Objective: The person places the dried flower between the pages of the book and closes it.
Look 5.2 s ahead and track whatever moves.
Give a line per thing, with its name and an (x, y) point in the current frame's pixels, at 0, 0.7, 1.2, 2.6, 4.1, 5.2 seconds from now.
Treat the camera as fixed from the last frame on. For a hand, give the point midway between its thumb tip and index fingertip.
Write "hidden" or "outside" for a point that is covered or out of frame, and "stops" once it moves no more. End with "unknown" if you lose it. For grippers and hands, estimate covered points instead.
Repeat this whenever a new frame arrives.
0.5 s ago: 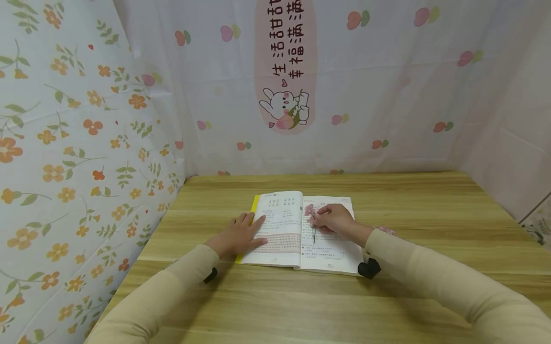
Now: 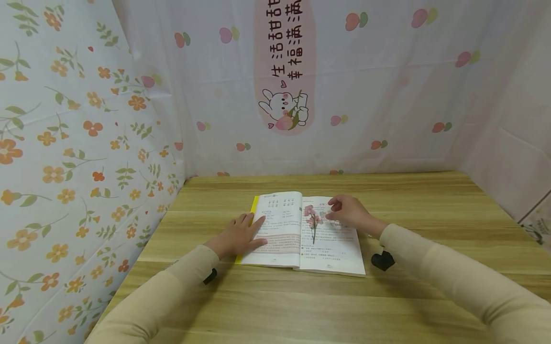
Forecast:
left hand: (268, 230) (268, 231) (268, 230) (268, 231) (267, 232) (258, 220)
right hand: (331, 211) (341, 203) (342, 205) (347, 184) (299, 239) (288, 254)

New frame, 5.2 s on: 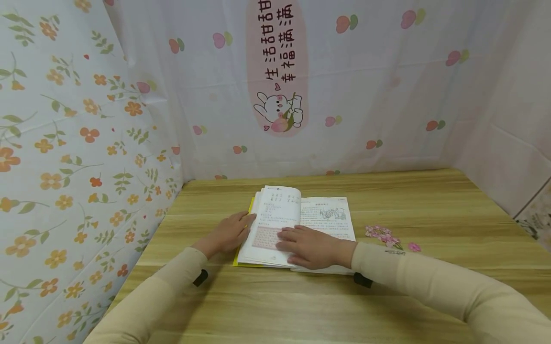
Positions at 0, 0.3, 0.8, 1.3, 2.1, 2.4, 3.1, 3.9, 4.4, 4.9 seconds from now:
left hand: (255, 221) (256, 217) (267, 228) stops
right hand: (285, 255) (283, 256) (282, 258) (282, 258) (310, 231) (338, 223) (403, 224) (415, 242) stops

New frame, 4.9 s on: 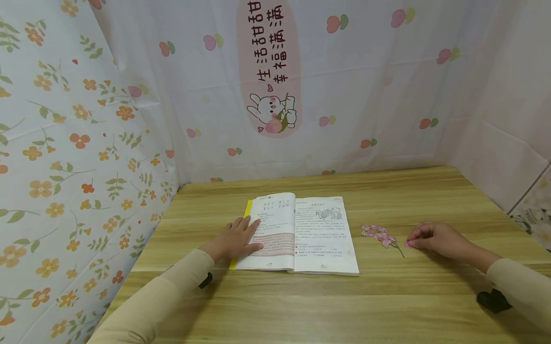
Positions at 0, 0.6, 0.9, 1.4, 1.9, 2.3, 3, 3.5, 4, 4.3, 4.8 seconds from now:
small dried pink blossom: (411, 244) (406, 236) (394, 227) (359, 220) (326, 218) (310, 221) (299, 231) stops
right hand: (412, 243) (409, 233) (397, 225) (362, 219) (329, 217) (312, 219) (302, 228) (303, 228) (317, 208) (324, 203) (329, 203)

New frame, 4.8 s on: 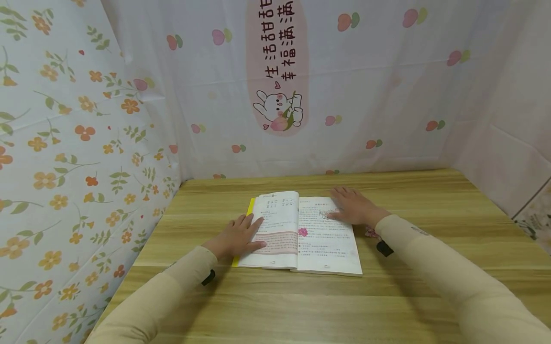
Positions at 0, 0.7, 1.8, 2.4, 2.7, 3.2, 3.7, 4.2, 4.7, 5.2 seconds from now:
left hand: (267, 232) (267, 232) (266, 232) (266, 232) (266, 232) (267, 232) (262, 234) (261, 233) (256, 223) (262, 220)
right hand: (333, 203) (335, 204) (341, 184) (347, 182) (335, 194) (309, 210) (290, 233) (282, 246) (281, 248) (280, 251)

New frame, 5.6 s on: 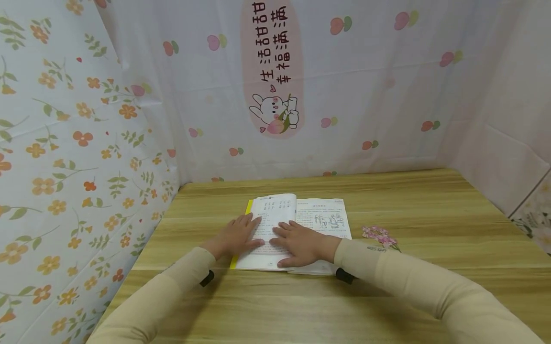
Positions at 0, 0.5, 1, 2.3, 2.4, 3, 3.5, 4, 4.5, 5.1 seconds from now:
dried pink flower cluster with curved stem: (380, 237) (380, 237) (380, 237) (380, 237) (380, 237) (378, 236) (379, 236) (380, 236) (376, 228) (349, 215)

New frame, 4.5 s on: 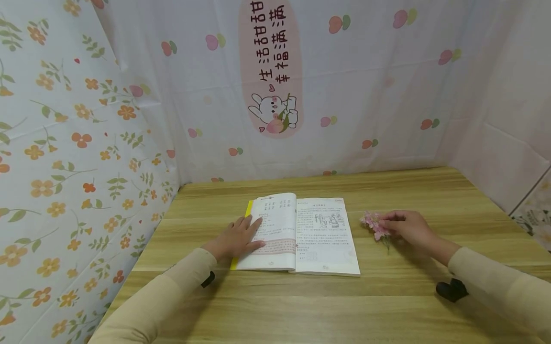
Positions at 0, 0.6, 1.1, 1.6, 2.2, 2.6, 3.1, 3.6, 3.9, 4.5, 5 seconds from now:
dried pink flower cluster with curved stem: (376, 227) (350, 214) (322, 218) (308, 222) (304, 224) stops
right hand: (383, 222) (359, 207) (330, 213) (317, 217) (311, 221) (315, 219) (332, 217) (344, 234) (346, 238) stops

